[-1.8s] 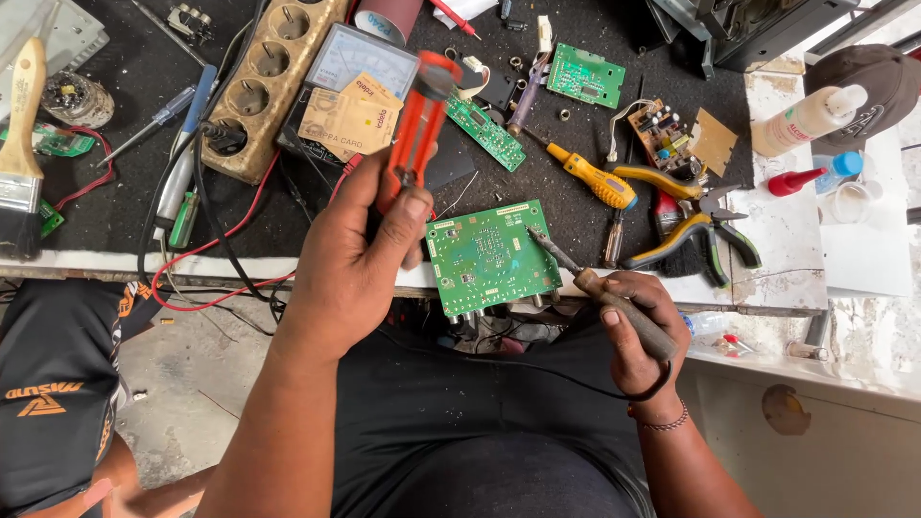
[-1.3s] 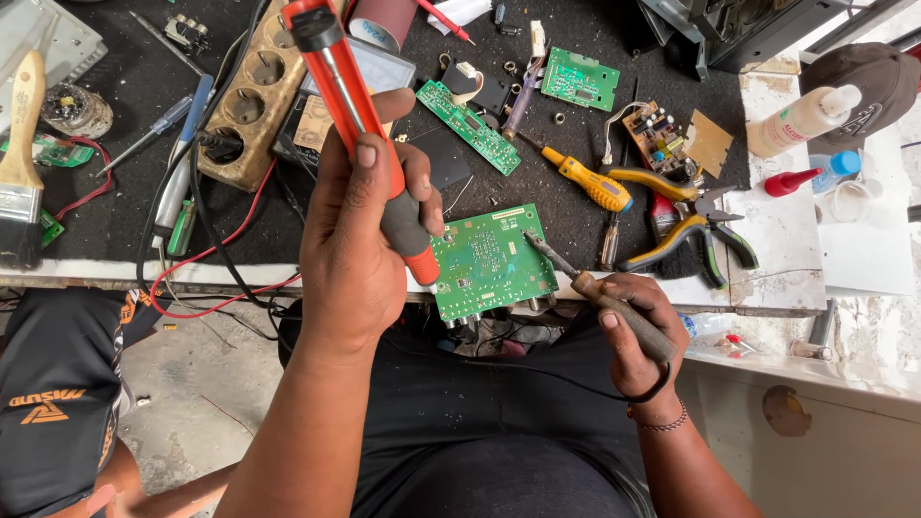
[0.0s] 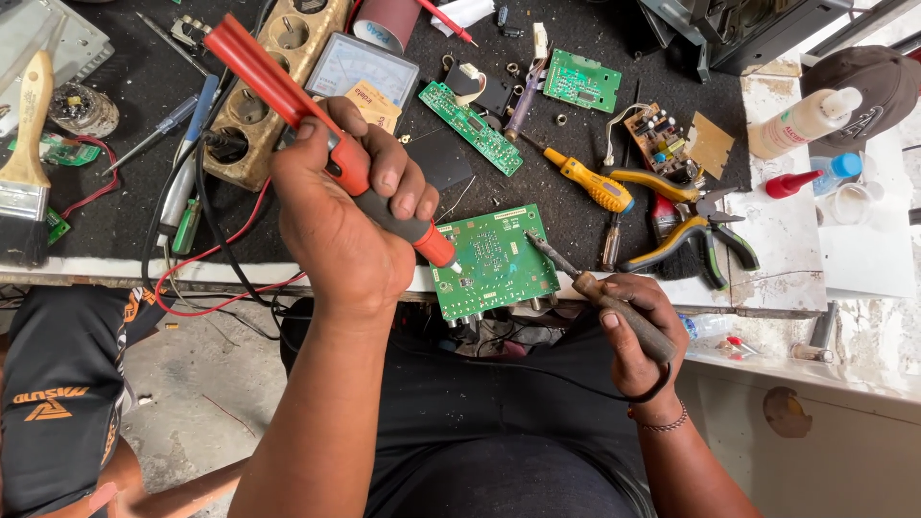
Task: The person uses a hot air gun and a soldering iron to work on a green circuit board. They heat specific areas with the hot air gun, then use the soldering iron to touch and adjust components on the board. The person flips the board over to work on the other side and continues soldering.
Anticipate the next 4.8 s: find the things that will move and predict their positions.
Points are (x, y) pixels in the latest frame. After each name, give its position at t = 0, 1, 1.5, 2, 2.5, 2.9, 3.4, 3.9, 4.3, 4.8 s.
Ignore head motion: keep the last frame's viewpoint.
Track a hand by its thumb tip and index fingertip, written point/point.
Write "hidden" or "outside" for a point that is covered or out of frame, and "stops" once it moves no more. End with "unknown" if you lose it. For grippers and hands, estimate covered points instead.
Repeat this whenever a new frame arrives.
red and black desoldering pump: (345, 161) (465, 159) (501, 170) (447, 165) (361, 170) (399, 168) (407, 182) (410, 182) (430, 169) (443, 198)
wooden-handled soldering iron: (602, 296) (602, 295) (601, 295) (626, 287) (620, 290) (610, 290) stops
left hand: (320, 130)/(360, 139) (495, 162)/(492, 148) (538, 179)/(529, 159) (484, 170)/(474, 151) (278, 121)/(385, 205) (346, 144)/(409, 155) (436, 180)/(419, 170) (431, 173)/(421, 155) (448, 167)/(439, 134) (388, 175)/(474, 211)
right hand: (609, 312)/(610, 294) (611, 309)/(611, 291) (610, 310)/(611, 291) (647, 302)/(640, 277) (636, 305)/(633, 282) (626, 307)/(625, 284) (627, 302)/(626, 287) (621, 302)/(623, 286) stops

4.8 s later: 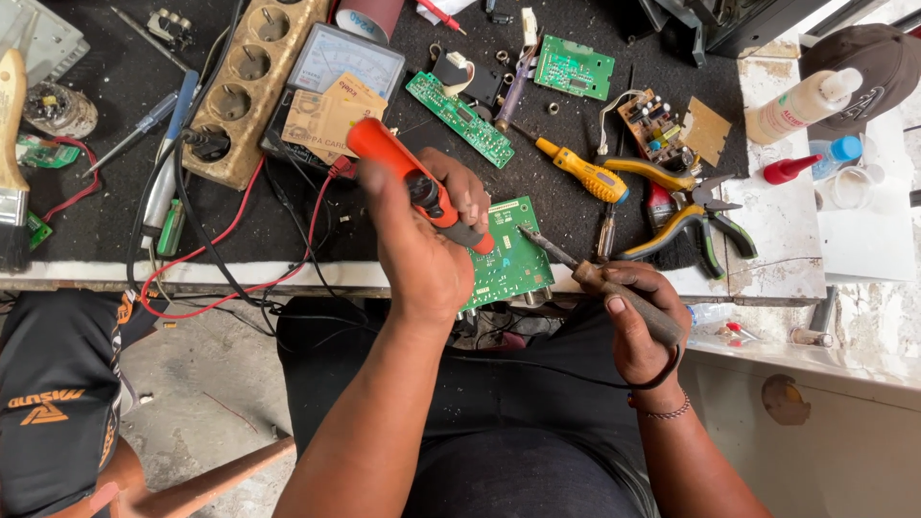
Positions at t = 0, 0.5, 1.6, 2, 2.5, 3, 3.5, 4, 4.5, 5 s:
red and black desoldering pump: (427, 194) (442, 161) (467, 190) (436, 190) (385, 185) (418, 188) (418, 185) (423, 169) (432, 194) (416, 162)
wooden-handled soldering iron: (600, 283) (600, 284) (602, 285) (619, 281) (616, 281) (611, 281) stops
left hand: (368, 172)/(461, 206) (478, 164)/(470, 147) (510, 195)/(501, 181) (475, 183)/(471, 172) (427, 182)/(414, 157) (455, 184)/(444, 165) (450, 180)/(440, 161) (454, 166)/(445, 140) (357, 190)/(469, 210) (405, 143)/(432, 151)
right hand: (614, 295)/(615, 280) (614, 298)/(615, 278) (614, 297)/(615, 280) (638, 294)/(631, 271) (632, 290)/(627, 270) (624, 291)/(622, 270) stops

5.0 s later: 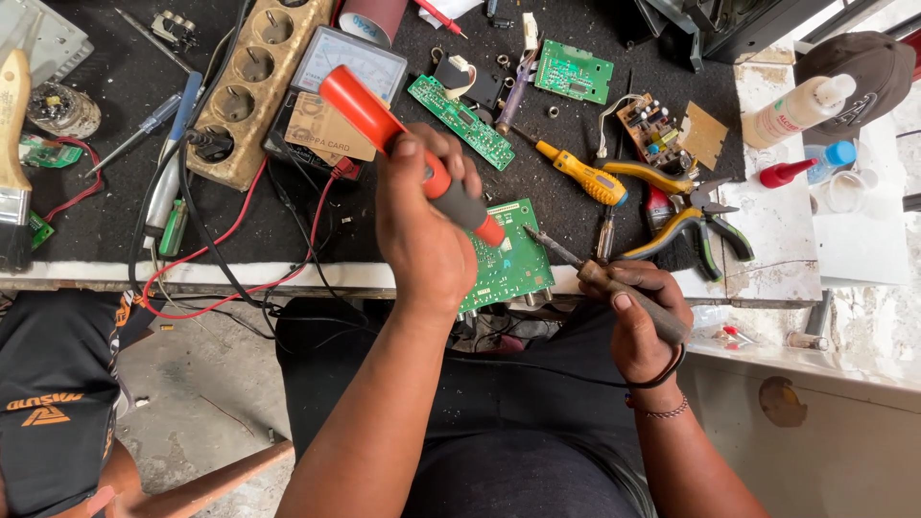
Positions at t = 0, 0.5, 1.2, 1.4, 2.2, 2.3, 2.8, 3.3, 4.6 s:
red and black desoldering pump: (420, 163) (443, 161) (459, 173) (468, 191) (365, 180) (360, 179) (421, 184) (416, 186) (402, 185)
left hand: (410, 144)/(436, 152) (475, 158)/(463, 141) (496, 176)/(486, 161) (510, 193)/(498, 179) (398, 173)/(383, 165) (395, 173)/(381, 166) (448, 178)/(443, 167) (441, 182)/(436, 170) (428, 178)/(421, 161)

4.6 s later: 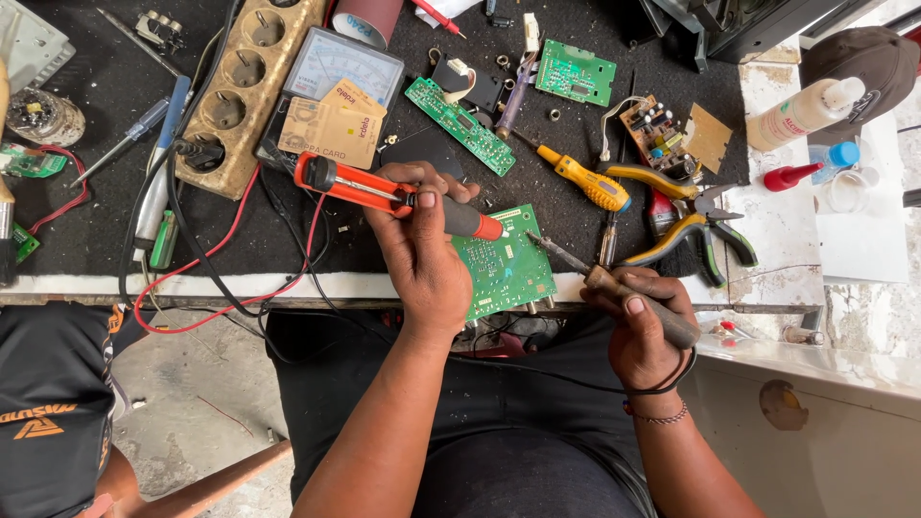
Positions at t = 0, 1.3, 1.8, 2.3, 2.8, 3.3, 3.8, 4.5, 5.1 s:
red and black desoldering pump: (401, 200) (388, 172) (385, 182) (373, 201) stops
wooden-handled soldering iron: (613, 288) (614, 286) (621, 279) (627, 274) (607, 247) (633, 244) (621, 264) (614, 278) (616, 290)
large green circuit board with RCA jacks: (489, 262) (489, 262) (489, 262) (487, 263) (495, 296) (519, 316) (524, 311) (526, 326) (528, 339)
left hand: (428, 192)/(421, 174) (414, 182)/(395, 145) (399, 172)/(395, 152) (487, 307)/(512, 277) (498, 339)/(517, 327) (497, 351)/(499, 306) (548, 370)/(571, 365) (539, 309)/(530, 260) (521, 316)/(522, 273)
right hand: (632, 298)/(630, 286) (632, 296)/(630, 281) (647, 296)/(639, 270) (594, 317)/(625, 283) (564, 284)/(607, 251) (581, 303)/(641, 272) (582, 324)/(632, 289) (573, 335)/(628, 303) (576, 347)/(626, 316)

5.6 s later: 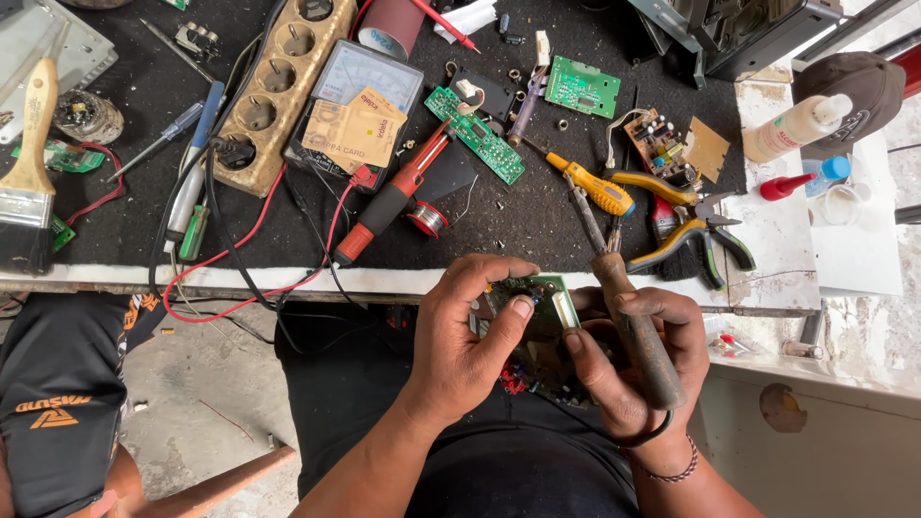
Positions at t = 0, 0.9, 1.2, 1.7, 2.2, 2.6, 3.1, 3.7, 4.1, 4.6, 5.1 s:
wooden-handled soldering iron: (617, 286) (626, 282) (619, 271) (561, 285) (561, 288) (634, 258) hidden hidden hidden hidden (635, 250)
large green circuit board with RCA jacks: (535, 331) (472, 337) (474, 328) (488, 335) (509, 336) (565, 293) (639, 289) (642, 303) (646, 304) (639, 299) (546, 239)
left hand: (522, 300)/(531, 275) (442, 285)/(538, 278) (486, 277)/(544, 280) (503, 300)/(539, 287) (525, 322)/(543, 294) (541, 321)/(560, 307) (588, 390)/(580, 310) (584, 372)/(575, 330) (575, 377)/(574, 349) (577, 361)/(569, 322) (550, 332)/(542, 303)
right hand: (576, 343)/(627, 309) (606, 333)/(630, 305) (571, 358)/(620, 291) (517, 414)/(551, 306) (517, 418)/(555, 309) (545, 377)/(629, 274) (649, 338)/(651, 229) (685, 357)/(603, 248) (684, 364)/(606, 252) (669, 362)/(602, 256) (649, 312)/(645, 247)

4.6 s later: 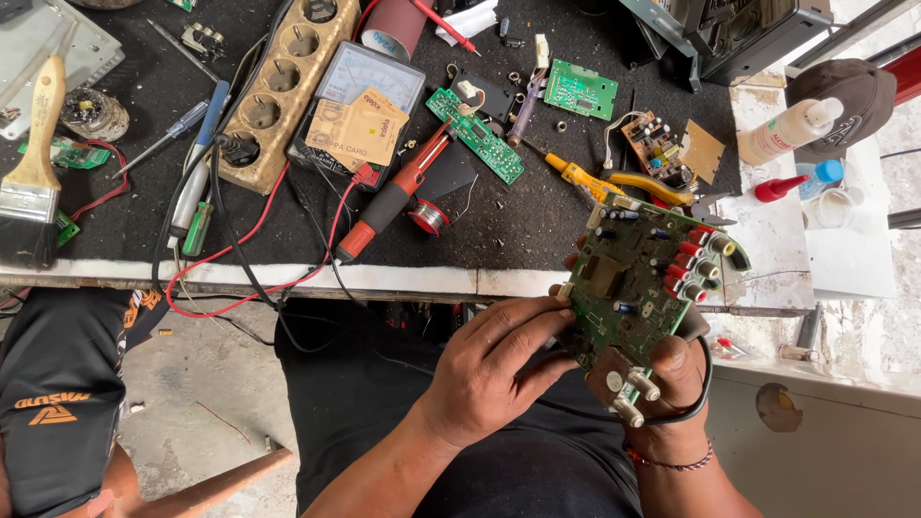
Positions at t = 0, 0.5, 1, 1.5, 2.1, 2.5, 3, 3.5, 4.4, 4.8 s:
wooden-handled soldering iron: hidden (631, 244) (626, 277) (626, 314) (633, 332) (607, 309) (599, 310) (602, 366) (597, 362) (594, 363)
large green circuit board with RCA jacks: (635, 292) (544, 234) (487, 244) (484, 252) (490, 256) (525, 289) (521, 281) stops
left hand: (575, 354)/(567, 315) (548, 325)/(540, 297) (492, 305)/(493, 275) (483, 311)/(482, 327) (485, 322)/(494, 316) (494, 332)/(503, 328) (495, 325)/(511, 310) (486, 324)/(502, 306) stops
right hand: (665, 351)/(599, 251) (645, 304)/(641, 242) (652, 319)/(646, 268) (672, 340)/(639, 296) (668, 361)/(646, 314) (596, 353)/(609, 308) (595, 344)/(606, 295) (630, 397)/(620, 350) (623, 390)/(614, 346) (615, 391)/(608, 348)

